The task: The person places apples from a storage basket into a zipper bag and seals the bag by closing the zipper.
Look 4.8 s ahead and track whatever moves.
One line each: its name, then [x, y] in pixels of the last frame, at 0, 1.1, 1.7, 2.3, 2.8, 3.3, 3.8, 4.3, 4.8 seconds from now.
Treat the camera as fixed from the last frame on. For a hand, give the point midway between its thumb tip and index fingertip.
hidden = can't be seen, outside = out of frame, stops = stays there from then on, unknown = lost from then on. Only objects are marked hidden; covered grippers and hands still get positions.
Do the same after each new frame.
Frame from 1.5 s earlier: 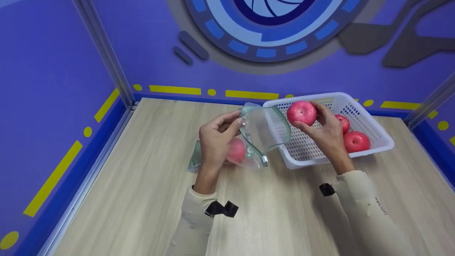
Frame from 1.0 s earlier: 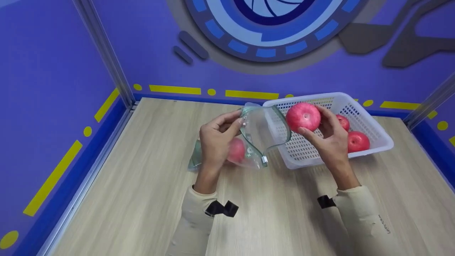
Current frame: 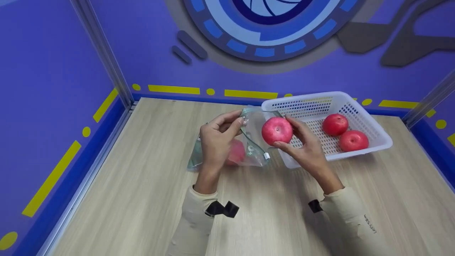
clear zipper bag: [245, 139] [245, 135] [242, 130] [250, 136] stops
pinkish red apple: [277, 132] [243, 144] [237, 146] [247, 153] stops
left hand: [244, 119] [233, 114] [216, 109] [241, 117] stops
right hand: [283, 133] [281, 122] [280, 106] [287, 115] [308, 116] [327, 117] [339, 118] [337, 123] [333, 126]

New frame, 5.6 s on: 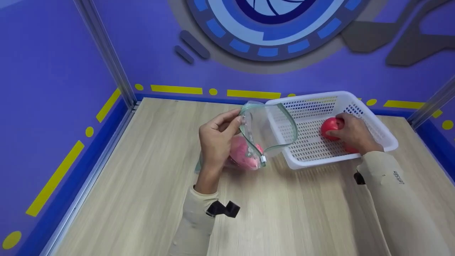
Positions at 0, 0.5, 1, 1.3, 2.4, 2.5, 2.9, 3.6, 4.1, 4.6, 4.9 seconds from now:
clear zipper bag: [252, 139] [252, 138] [252, 139] [252, 139] [252, 139] [253, 139] [251, 139] [245, 140] [241, 139] [238, 138] [238, 137]
deep red apple: [332, 129] [331, 119] [325, 114] [319, 115] [299, 119] [296, 122] [284, 126] [262, 134] [257, 136] [252, 137] [252, 135]
left hand: [242, 118] [242, 117] [243, 118] [243, 118] [244, 118] [244, 118] [244, 118] [239, 115] [229, 112] [223, 111] [221, 110]
right hand: [333, 129] [334, 120] [329, 116] [324, 116] [306, 123] [303, 125] [291, 128] [267, 138] [273, 134] [267, 137] [272, 133]

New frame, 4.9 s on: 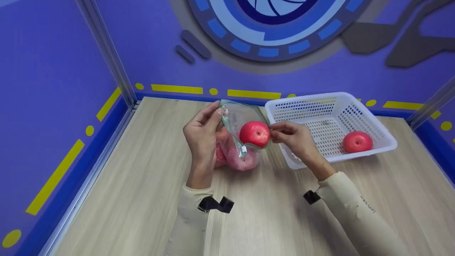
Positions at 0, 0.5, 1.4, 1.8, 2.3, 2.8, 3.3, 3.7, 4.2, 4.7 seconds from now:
clear zipper bag: [239, 137] [244, 129] [242, 128] [244, 129] [248, 130] stops
deep red apple: [255, 134] [252, 127] [250, 126] [253, 126] [256, 128] stops
right hand: [272, 133] [283, 112] [274, 102] [282, 106] [301, 111] [319, 118] [337, 128] [348, 134] [354, 141] [350, 142]

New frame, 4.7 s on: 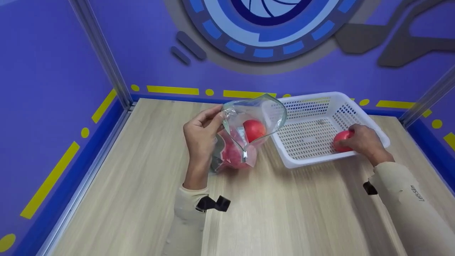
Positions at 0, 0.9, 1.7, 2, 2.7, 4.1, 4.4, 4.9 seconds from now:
clear zipper bag: [245, 132] [245, 133] [245, 134] [245, 136] [240, 138] [236, 131] [244, 136] [248, 141]
pinkish red apple: [241, 155] [241, 156] [242, 156] [242, 156] [239, 157] [224, 153] [228, 158] [230, 161]
deep red apple: [254, 130] [254, 131] [255, 132] [255, 132] hidden [218, 126] [223, 136] [223, 134]
red apple with yellowish patch: [345, 141] [321, 120] [303, 109] [288, 115] [257, 124] [240, 130] [247, 138] [252, 143]
left hand: [224, 112] [224, 112] [226, 113] [228, 113] [229, 112] [203, 106] [222, 112] [228, 119]
right hand: [344, 140] [324, 120] [309, 112] [290, 119] [259, 128] [284, 115] [276, 113] [271, 117]

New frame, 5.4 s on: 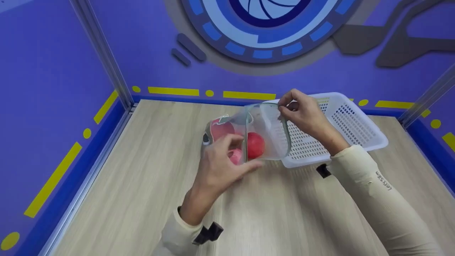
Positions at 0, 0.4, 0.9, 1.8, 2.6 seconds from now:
clear zipper bag: [247, 135] [245, 138] [242, 136] [229, 127] [224, 94]
pinkish red apple: [235, 156] [237, 164] [223, 156] [213, 140] [207, 108]
deep red apple: [223, 132] [224, 133] [224, 125] [223, 119] [222, 99]
red apple with yellowish patch: [253, 145] [253, 145] [246, 148] [240, 135] [239, 104]
left hand: [254, 153] [233, 154] [217, 139] [193, 110] [186, 57]
right hand: [283, 110] [288, 112] [287, 123] [282, 102] [269, 57]

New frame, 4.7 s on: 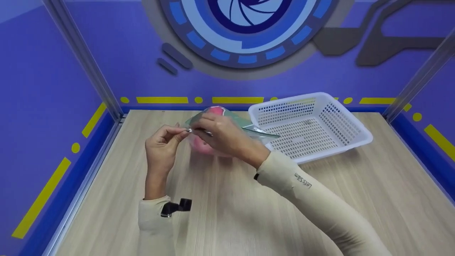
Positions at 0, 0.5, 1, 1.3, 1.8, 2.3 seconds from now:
left hand: [190, 134] [187, 131] [180, 131] [177, 131] [170, 132] [169, 132]
right hand: [195, 134] [218, 134] [236, 133] [246, 135] [262, 136] [268, 138]

